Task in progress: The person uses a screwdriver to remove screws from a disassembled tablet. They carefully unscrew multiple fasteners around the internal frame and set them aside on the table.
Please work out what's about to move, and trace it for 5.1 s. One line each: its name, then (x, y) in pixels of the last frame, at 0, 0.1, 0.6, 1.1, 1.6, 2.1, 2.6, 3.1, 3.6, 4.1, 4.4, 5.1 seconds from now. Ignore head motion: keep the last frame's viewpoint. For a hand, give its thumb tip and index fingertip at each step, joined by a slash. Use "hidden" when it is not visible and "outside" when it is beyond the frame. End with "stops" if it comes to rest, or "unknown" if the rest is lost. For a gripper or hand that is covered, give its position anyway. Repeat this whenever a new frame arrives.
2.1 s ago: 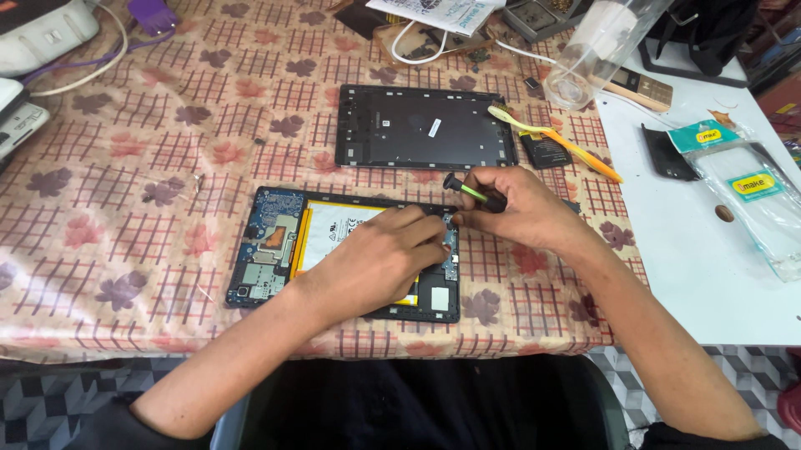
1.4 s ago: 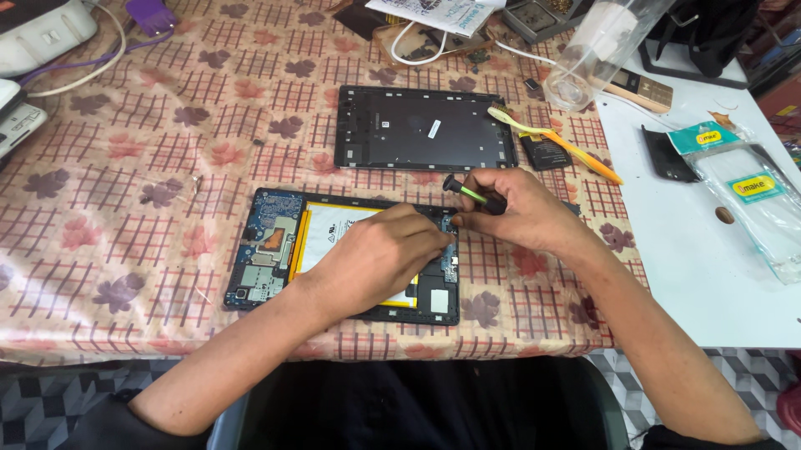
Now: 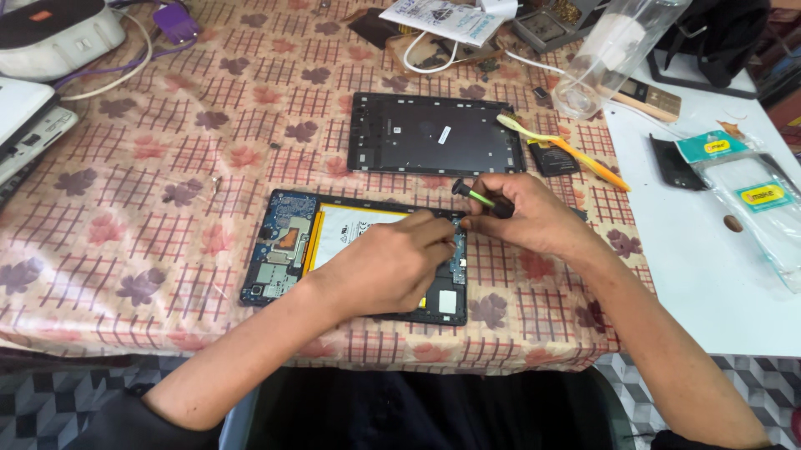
black and green screwdriver: (493, 205) (490, 206) (488, 203) (489, 204) (490, 205) (490, 205) (490, 206) (489, 206) (489, 210) (484, 214) (484, 215) (484, 227)
left hand: (429, 270)/(444, 254) (436, 265)/(443, 256) (434, 260)/(443, 251) (431, 262)/(443, 250) (454, 322)/(443, 258) (451, 297)/(440, 253) (449, 287)/(444, 253) (446, 293)/(433, 262) (430, 266)/(443, 257) (433, 269)/(435, 247) (425, 259)/(430, 244) (418, 257)/(434, 246)
right hand: (463, 227)/(480, 219) (461, 229)/(481, 219) (461, 227)/(480, 219) (460, 228)/(480, 218) (465, 226)/(477, 218) (461, 228)/(482, 221) (460, 227)/(480, 220) (463, 227)/(479, 219) (462, 231)/(468, 216) (458, 247)/(455, 224) stops

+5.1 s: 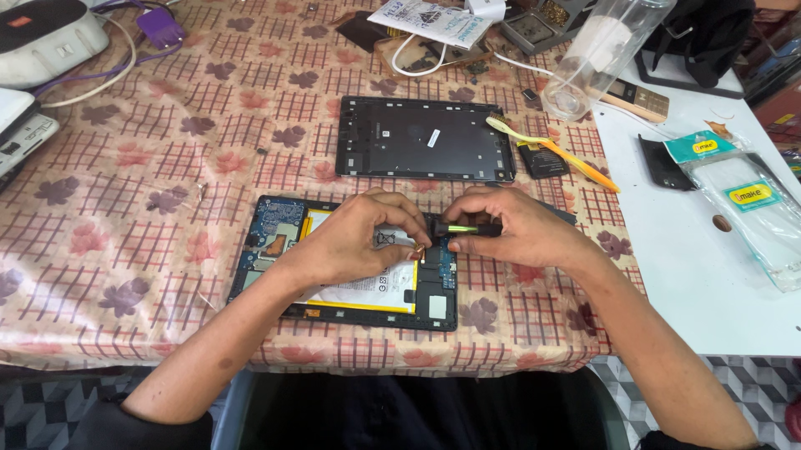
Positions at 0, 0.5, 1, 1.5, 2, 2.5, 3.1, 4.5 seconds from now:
black and green screwdriver: (477, 229) (474, 228) (469, 233) (459, 235) stops
right hand: (452, 253)/(444, 227) (449, 245)/(446, 225) (445, 250)/(442, 239) (442, 259)/(447, 246) (437, 262)/(446, 251) stops

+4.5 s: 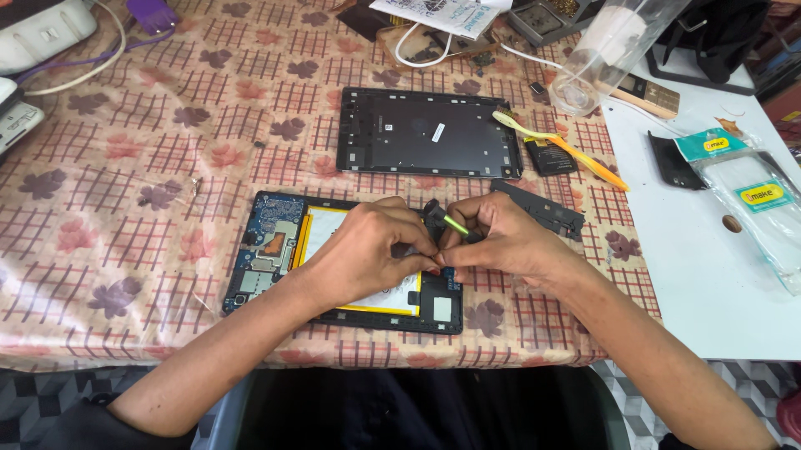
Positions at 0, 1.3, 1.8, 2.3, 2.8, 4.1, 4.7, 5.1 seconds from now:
black and green screwdriver: (466, 231) (469, 217) (489, 195) (499, 257) (517, 256) (516, 260) (515, 264) (513, 274)
left hand: (429, 269)/(431, 257) (423, 258)/(436, 247) (423, 255)/(435, 247) (425, 254)/(436, 245) (426, 256)/(439, 247) stops
right hand: (442, 261)/(450, 253) (446, 240)/(450, 234) (513, 171)/(474, 202) (482, 256)/(478, 241) (473, 260)/(479, 255) (470, 264)/(472, 258) (470, 269)/(471, 262) (468, 276)/(469, 270)

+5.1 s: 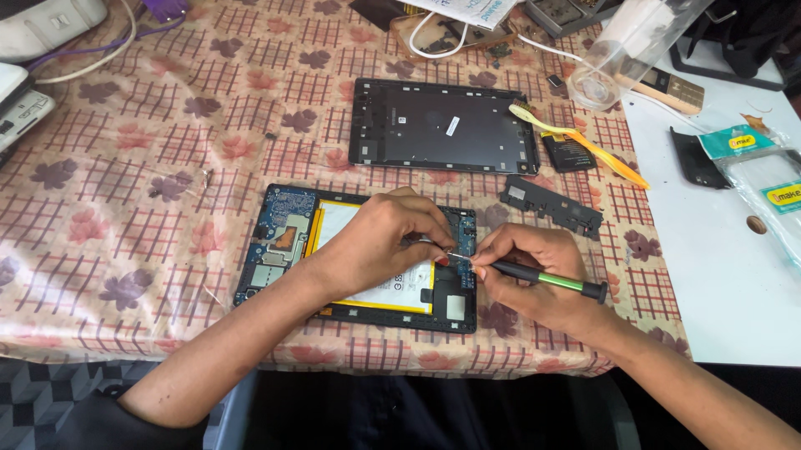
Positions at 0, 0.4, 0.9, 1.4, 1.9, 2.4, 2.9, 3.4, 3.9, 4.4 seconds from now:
black and green screwdriver: (528, 274) (527, 278) (529, 279) (532, 282) (500, 262) (493, 260) (500, 258) stops
right hand: (481, 275)/(482, 269) (482, 276)/(489, 270) (485, 279)/(489, 272) (484, 269)/(485, 263) (463, 260)/(459, 242) stops

